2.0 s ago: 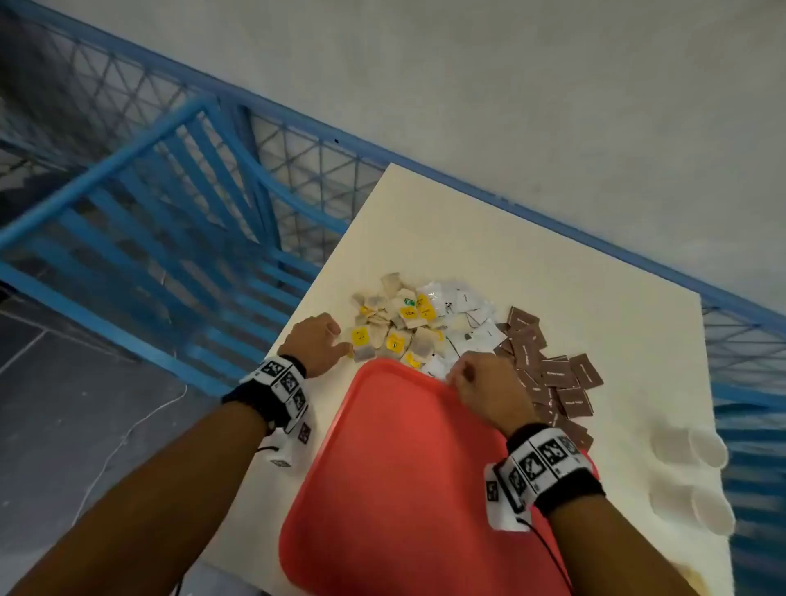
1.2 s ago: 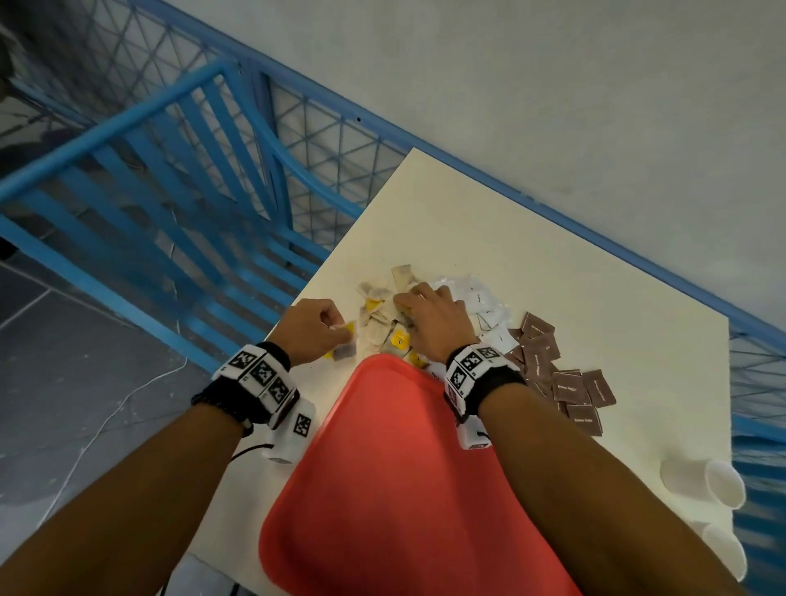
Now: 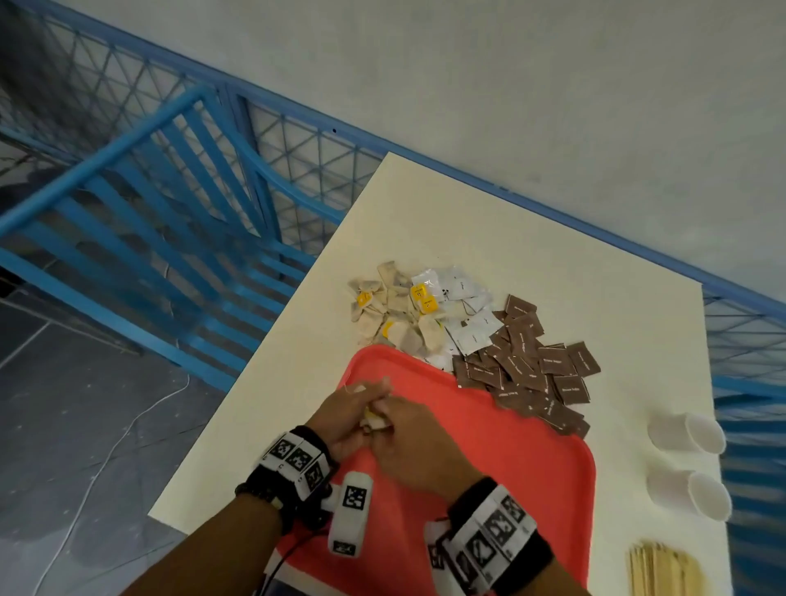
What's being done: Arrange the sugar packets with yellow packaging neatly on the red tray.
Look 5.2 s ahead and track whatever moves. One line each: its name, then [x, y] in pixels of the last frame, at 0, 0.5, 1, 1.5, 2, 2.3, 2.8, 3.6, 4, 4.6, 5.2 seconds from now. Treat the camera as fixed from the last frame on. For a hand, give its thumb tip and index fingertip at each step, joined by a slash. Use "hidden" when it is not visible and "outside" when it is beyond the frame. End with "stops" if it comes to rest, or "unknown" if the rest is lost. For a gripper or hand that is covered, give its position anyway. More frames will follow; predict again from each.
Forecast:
tea bag with green tag: hidden hidden hidden [430, 406] [425, 467] [422, 496] [433, 517] [404, 458] [413, 454] [356, 465] [408, 486]
tea bag with yellow tag: hidden hidden hidden [421, 448] [418, 579] stops
bunch of beige tea bags: [373, 419] [359, 426] [349, 423] [364, 412] [392, 458] [385, 495] [375, 520] [365, 465] [369, 466] [309, 461] [370, 498]
left hand: [391, 378]/[392, 397] [382, 419]/[384, 395] [374, 420]/[373, 402] [384, 400]/[386, 394] [421, 450]/[416, 444] [412, 479]/[409, 472] [399, 505]/[410, 506] [399, 450]/[372, 468] [407, 455]/[388, 468] [355, 454]/[356, 459] [405, 473]/[397, 483]
right hand: [378, 430]/[364, 422] [425, 330]/[431, 325] [412, 346]/[404, 331] [420, 402]/[422, 402] [426, 461]/[426, 453] [427, 497]/[428, 484] [437, 516]/[435, 510] [464, 469]/[456, 468] [384, 485]/[386, 424] [452, 531]/[448, 547] [420, 477]/[419, 468]

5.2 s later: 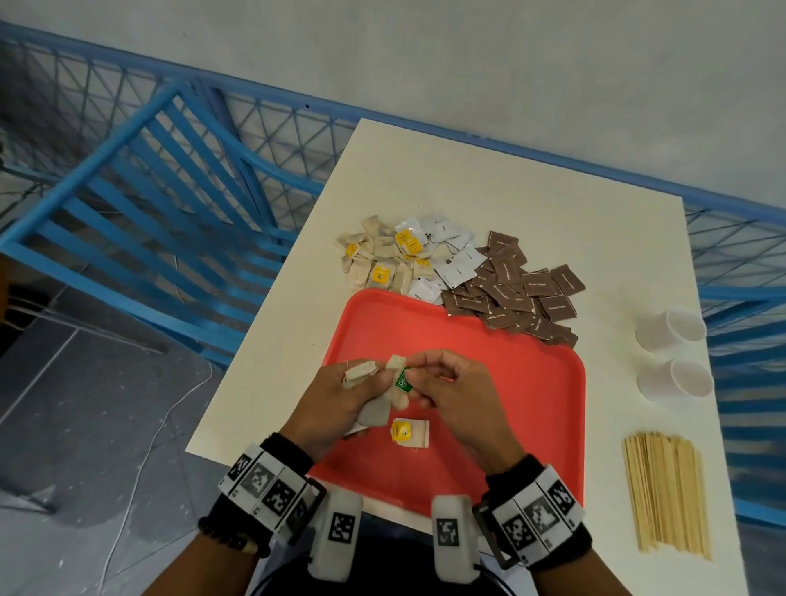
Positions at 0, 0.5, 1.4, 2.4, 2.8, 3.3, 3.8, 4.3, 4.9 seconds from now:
tea bag with green tag: [399, 381] [389, 377] [390, 376] [372, 336] stops
tea bag with yellow tag: [410, 433] [410, 433] [410, 433] [410, 433] [410, 433] [410, 433] [420, 440] [394, 392] [397, 349]
bunch of beige tea bags: [367, 396] [359, 391] [354, 382] [331, 395] [330, 395] [323, 388] [358, 418] [367, 407] [342, 364]
left hand: [394, 369]/[392, 386] [385, 370]/[382, 378] [377, 364]/[372, 369] [343, 389]/[329, 398] [345, 390]/[330, 399] [338, 382]/[330, 390] [381, 413]/[387, 407] [393, 396]/[386, 403] [354, 357]/[347, 365]
right hand: [410, 375]/[409, 368] [408, 365]/[408, 353] [400, 377]/[406, 382] [376, 340]/[385, 347] [380, 334]/[384, 352] [421, 379]/[416, 386] [417, 451]/[431, 453] [390, 413]/[396, 396] [400, 356]/[406, 366]

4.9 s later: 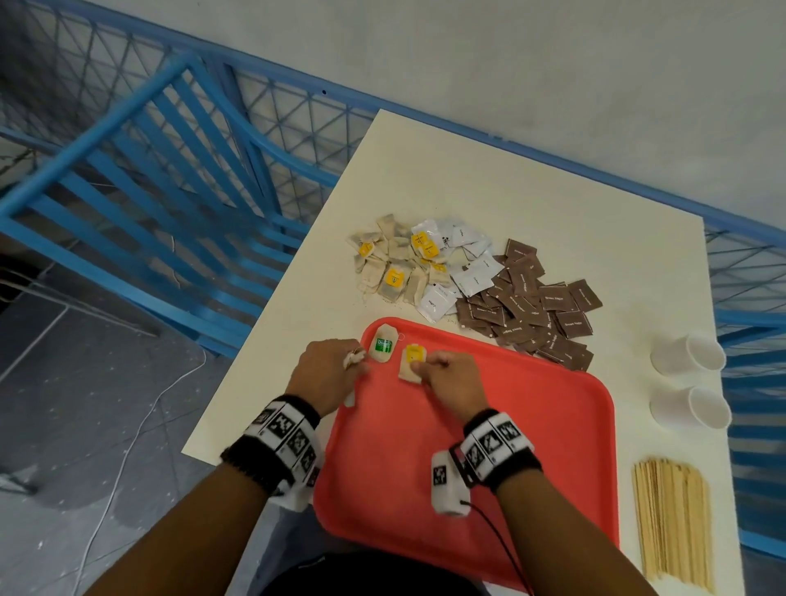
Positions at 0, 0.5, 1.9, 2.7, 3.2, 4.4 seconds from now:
tea bag with yellow tag: [413, 361] [403, 348] stops
plain beige tea bag: hidden hidden [403, 377] [430, 362] [422, 357] [426, 353]
bunch of beige tea bags: [352, 371] hidden [347, 390] [367, 372] hidden hidden
left hand: [365, 364]/[358, 373] [376, 351]/[382, 339] [371, 386]/[373, 378] [384, 371]/[375, 380] [399, 362]/[399, 355] [379, 358]/[376, 348]
right hand: [412, 365]/[418, 376] [404, 355]/[414, 359] [398, 371]/[419, 387] [430, 368]/[433, 376] [430, 355]/[438, 365] [415, 367]/[434, 350]

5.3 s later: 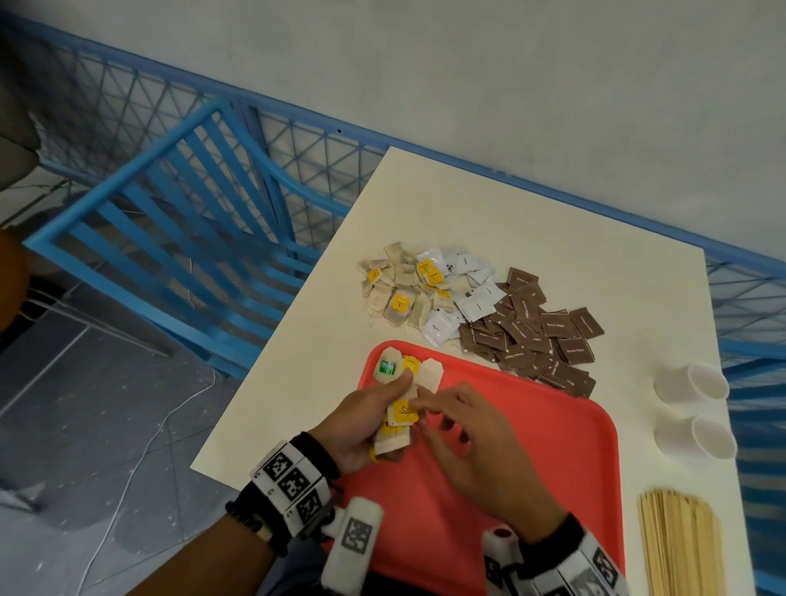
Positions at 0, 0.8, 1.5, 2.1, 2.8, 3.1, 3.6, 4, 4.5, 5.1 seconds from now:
tea bag with yellow tag: [400, 409] [401, 450] [408, 412] [394, 405] [403, 424] [382, 392] [378, 389] stops
tea bag with yellow tag: hidden hidden hidden hidden hidden hidden hidden [365, 423] [431, 411] [403, 412]
bunch of beige tea bags: [392, 433] [386, 483] [338, 452] [352, 438] [356, 437] [328, 422] [334, 426] [358, 430] [383, 425] [358, 406]
left hand: [412, 367]/[433, 401] [397, 391]/[421, 464] [378, 416]/[368, 406] [396, 407]/[401, 414] [389, 426]/[388, 427] [353, 410]/[352, 419] [351, 383]/[355, 407] [367, 359]/[386, 380] [421, 410]/[410, 430] [373, 408]/[371, 408]
right hand: [424, 432]/[411, 405] [408, 475]/[395, 459] [420, 409]/[418, 410] [409, 401]/[406, 383] [407, 428]/[404, 430] [377, 398]/[381, 405] [391, 396]/[386, 407] [368, 416]/[390, 443] [443, 414]/[446, 425] [411, 412]/[402, 409]

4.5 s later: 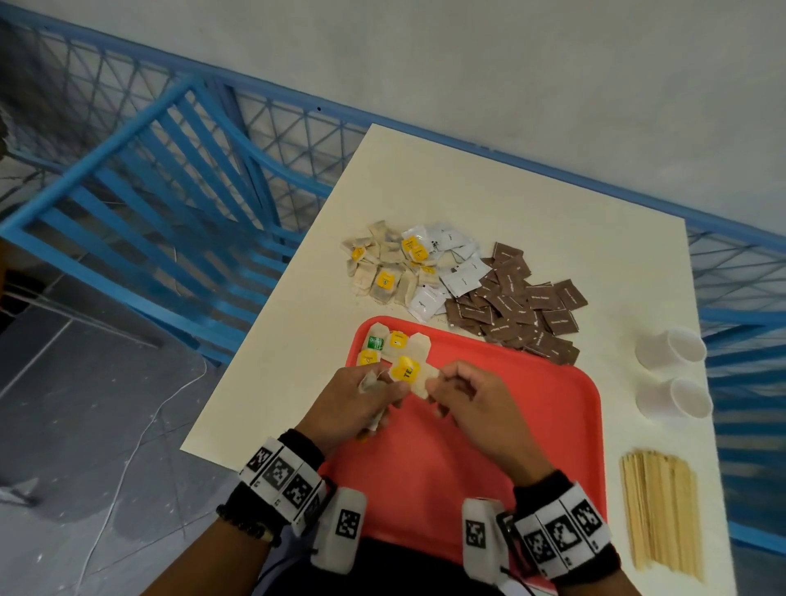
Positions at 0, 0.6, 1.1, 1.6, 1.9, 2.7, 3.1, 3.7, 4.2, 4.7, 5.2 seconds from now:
tea bag with yellow tag: [411, 374] [389, 383] [379, 366] [386, 363] stops
plain beige tea bag: hidden hidden hidden hidden [370, 389] [446, 363] [434, 356] [436, 345] [404, 387] [408, 375] [409, 375]
bunch of beige tea bags: [370, 397] [346, 382] [352, 377] [358, 373] [364, 414] [380, 393] [383, 351] [391, 386] [361, 385] hidden hidden
left hand: [407, 380]/[396, 400] [361, 383]/[360, 383] [362, 369]/[365, 367] [374, 368]/[373, 362] [354, 331]/[409, 366] [409, 349]/[412, 372] [425, 347]/[423, 352] [427, 367]/[432, 350] [399, 378]/[402, 381] [372, 381]/[378, 375] [385, 375]/[385, 374]
right hand: [428, 383]/[432, 394] [399, 386]/[390, 384] [397, 369]/[407, 370] [416, 369]/[414, 353] [410, 375]/[402, 381] [455, 356]/[448, 362] [458, 358]/[446, 374] [440, 354]/[434, 357] [417, 389]/[419, 377] [406, 376]/[410, 383] [421, 378]/[430, 374]

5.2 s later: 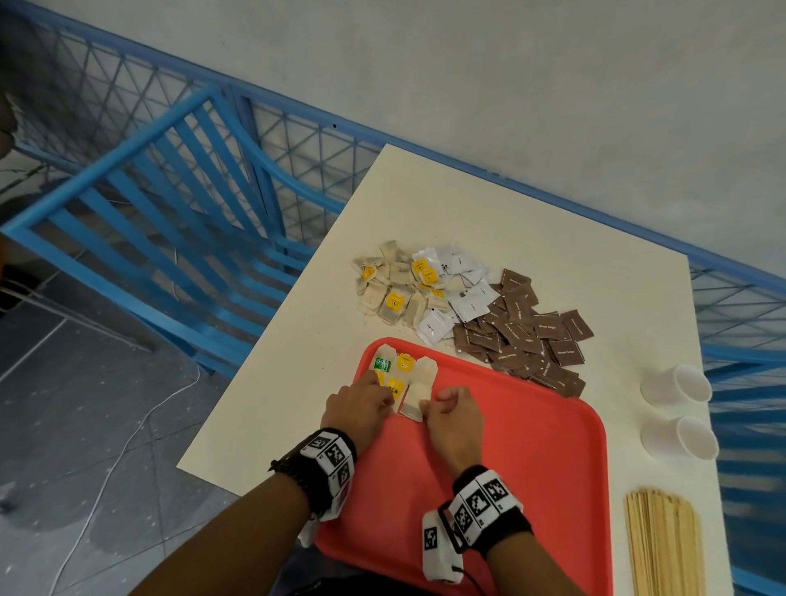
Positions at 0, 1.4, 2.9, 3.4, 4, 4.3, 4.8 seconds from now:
tea bag with yellow tag: hidden [415, 428] [453, 416] [510, 402] [420, 430] [396, 430] [370, 421]
bunch of beige tea bags: hidden [397, 459] [410, 404] [380, 413] [368, 420] [351, 423] [315, 422]
left hand: [391, 399]/[391, 397] [411, 382]/[433, 404] [450, 436]/[463, 396] [418, 421]/[424, 431] [414, 416]/[404, 419] [393, 414]/[380, 416] [351, 420]/[336, 414]
right hand: [427, 403]/[437, 400] [433, 411]/[437, 443] [459, 415]/[464, 421] [517, 404]/[517, 408] [429, 425]/[421, 428] [408, 416]/[394, 427] [374, 421]/[374, 432]

